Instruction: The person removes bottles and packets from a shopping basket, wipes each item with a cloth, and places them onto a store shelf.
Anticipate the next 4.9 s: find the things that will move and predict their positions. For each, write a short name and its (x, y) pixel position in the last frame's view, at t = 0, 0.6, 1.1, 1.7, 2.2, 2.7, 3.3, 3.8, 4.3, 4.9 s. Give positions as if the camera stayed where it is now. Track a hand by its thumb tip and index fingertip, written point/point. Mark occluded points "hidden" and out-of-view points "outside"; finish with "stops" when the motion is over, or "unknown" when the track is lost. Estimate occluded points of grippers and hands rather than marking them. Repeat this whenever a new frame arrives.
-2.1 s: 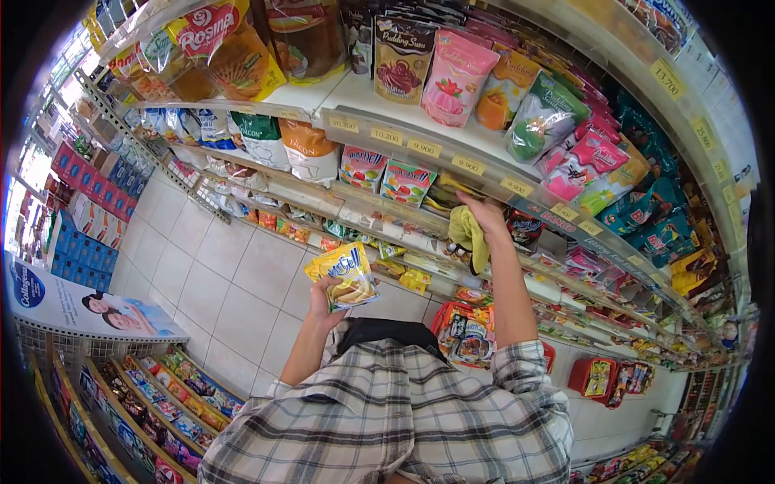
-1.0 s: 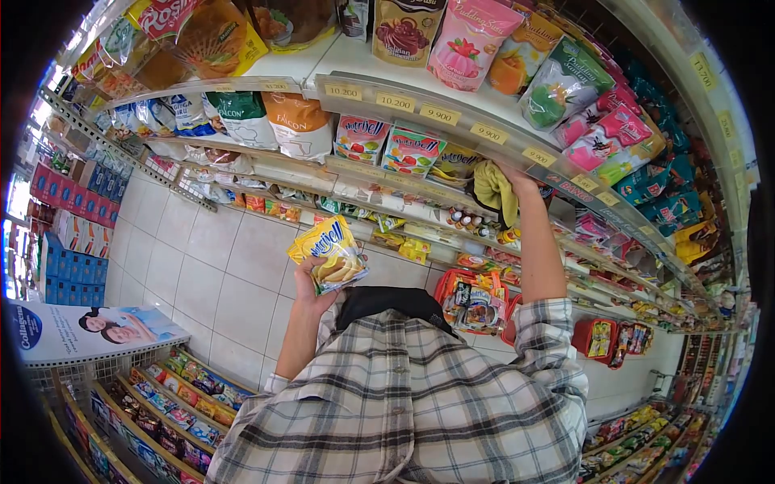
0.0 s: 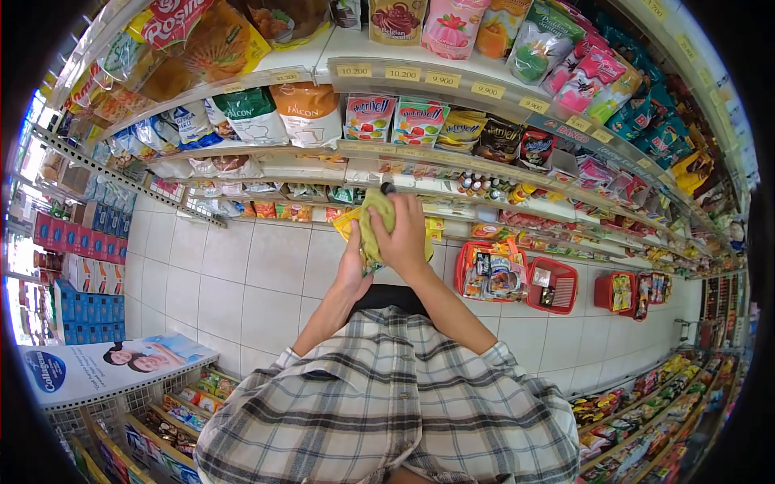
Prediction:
yellow-green cloth: (375, 221) (368, 231) (396, 215) (441, 238) (458, 267) (497, 244) (491, 212) (509, 184) (506, 195) (501, 241)
yellow Nutrijell packet: (351, 223) (352, 218) (371, 227) (383, 236) (447, 230) (474, 206) (480, 198) (474, 204) (486, 217) (471, 192)
yellow Nutrijell packet: (340, 225) (342, 219) (342, 225) (343, 228) (401, 209) (432, 206) (466, 210) (457, 215) (468, 219) (441, 204)
left hand: (352, 221)/(378, 216) (343, 222)/(378, 217) (356, 223)/(378, 217) (366, 227)/(373, 217) (417, 217)/(406, 196) (427, 198)/(444, 181) (465, 205)/(486, 193) (459, 215)/(472, 194) (468, 214)/(484, 198) (441, 203)/(448, 189)
right hand: (376, 210)/(390, 197) (372, 221)/(384, 203) (408, 200)/(413, 190) (450, 215)/(435, 211) (458, 239)/(463, 233) (501, 227)/(502, 215) (494, 199)/(499, 184) (518, 168)/(514, 162) (509, 183)/(513, 175) (491, 200)/(474, 202)

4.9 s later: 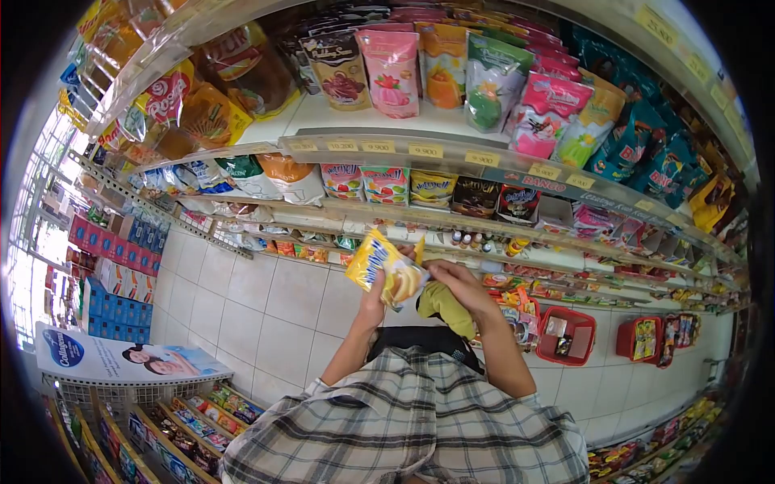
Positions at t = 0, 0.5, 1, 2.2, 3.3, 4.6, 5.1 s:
yellow-green cloth: (446, 307) (427, 302) (453, 220) (490, 205) (325, 282) (374, 297) (382, 327)
yellow Nutrijell packet: (417, 257) (411, 260) (427, 190) (425, 189) (433, 187) stops
yellow Nutrijell packet: (384, 269) (373, 268) (343, 249) (328, 256) (355, 240) (358, 307) (376, 267)
left hand: (379, 269)/(398, 252) (369, 271)/(378, 257) (340, 252)/(352, 246) (324, 259)/(337, 254) (314, 247)/(355, 236) (360, 309)/(353, 269) (359, 249)/(378, 233)
right hand: (433, 267)/(423, 266) (409, 264)/(405, 260) (445, 187)/(448, 184) (440, 189)/(439, 178) (327, 276)/(328, 252) (376, 274)/(374, 258) (404, 306)/(393, 297)

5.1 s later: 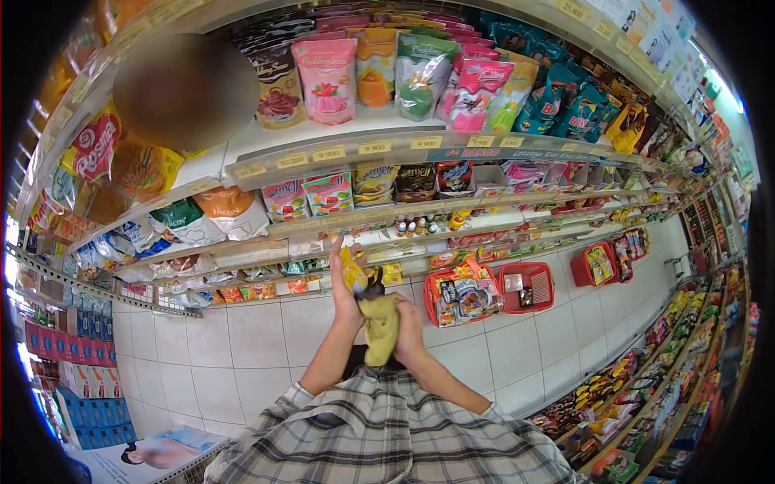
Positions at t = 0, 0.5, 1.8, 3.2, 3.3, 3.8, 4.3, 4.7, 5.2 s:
yellow-green cloth: (380, 325) (457, 314) (410, 205) (410, 201) (411, 202) (409, 204) (453, 262) (490, 361) (572, 340)
yellow Nutrijell packet: (354, 271) (389, 236) (373, 183) stops
left hand: (335, 257)/(343, 239) (376, 215)/(376, 196) (393, 213)/(378, 193) (387, 201)/(370, 193) (386, 202)/(370, 195) (386, 209)/(371, 199) (451, 265)/(435, 261) (493, 352)/(485, 350) (571, 341)/(567, 335)
right hand: (393, 298)/(379, 294) (432, 280)/(425, 265) (389, 176)/(393, 163) (388, 176)/(393, 162) (388, 178)/(391, 167) (392, 177)/(393, 165) (455, 225)/(451, 227) (494, 329)/(489, 328) (580, 332)/(574, 325)

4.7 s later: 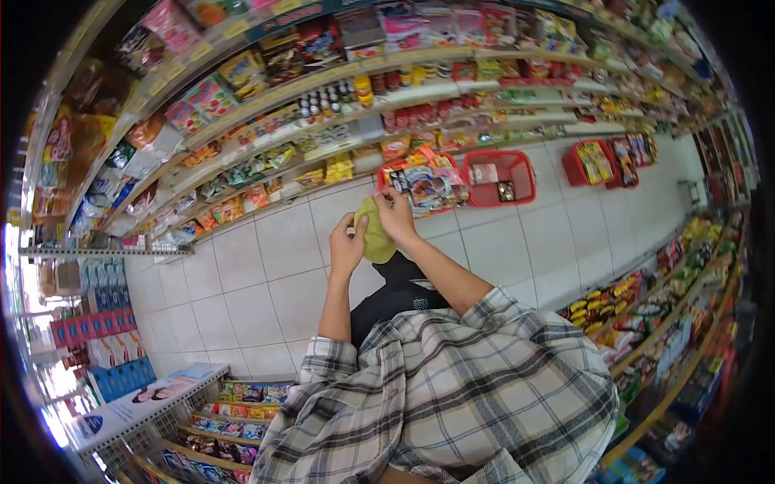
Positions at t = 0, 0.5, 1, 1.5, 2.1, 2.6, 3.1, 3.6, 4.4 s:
yellow-green cloth: (374, 231) (498, 210) (523, 225) (526, 221) (524, 214) (525, 202) (573, 176) (513, 214) (371, 130)
stack of dark brown Nutrijell packets: (506, 191) (506, 191) (506, 191) (506, 191) (509, 190) (535, 159) (549, 159) (454, 211) (363, 170)
left hand: (365, 216)/(363, 215) (494, 211)/(490, 203) (539, 184)/(534, 180) (510, 190)/(509, 177) (509, 191)/(507, 182) (537, 163)/(532, 151) (531, 148)/(532, 154) (431, 206)/(455, 182) (356, 167)/(371, 156)
right hand: (375, 191)/(376, 193) (510, 200)/(503, 192) (522, 213)/(519, 215) (513, 206)/(511, 207) (508, 198)/(508, 200) (521, 189)/(517, 196) (561, 158)/(554, 156) (492, 184)/(503, 171) (363, 116)/(365, 108)

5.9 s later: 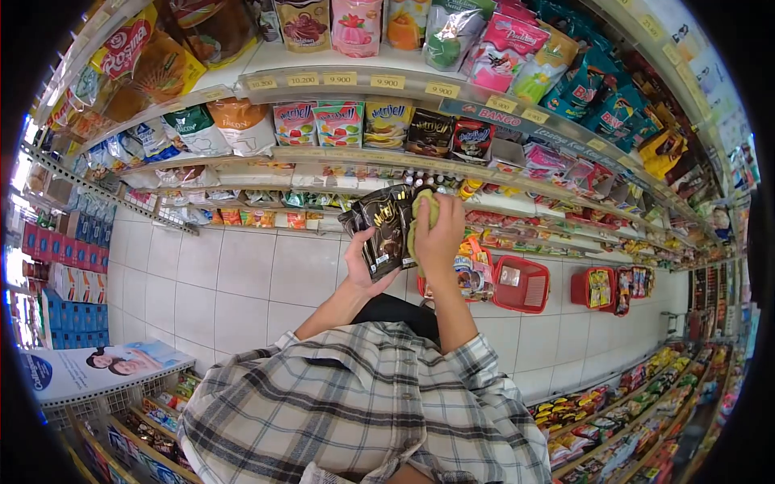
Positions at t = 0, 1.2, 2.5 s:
yellow-green cloth: (421, 218) (450, 241) (404, 229)
left hand: (364, 227)/(393, 221) (357, 215)/(398, 194) (356, 224)/(387, 213)
right hand: (424, 202)/(435, 196) (427, 250)/(440, 225) (404, 201)/(416, 198)

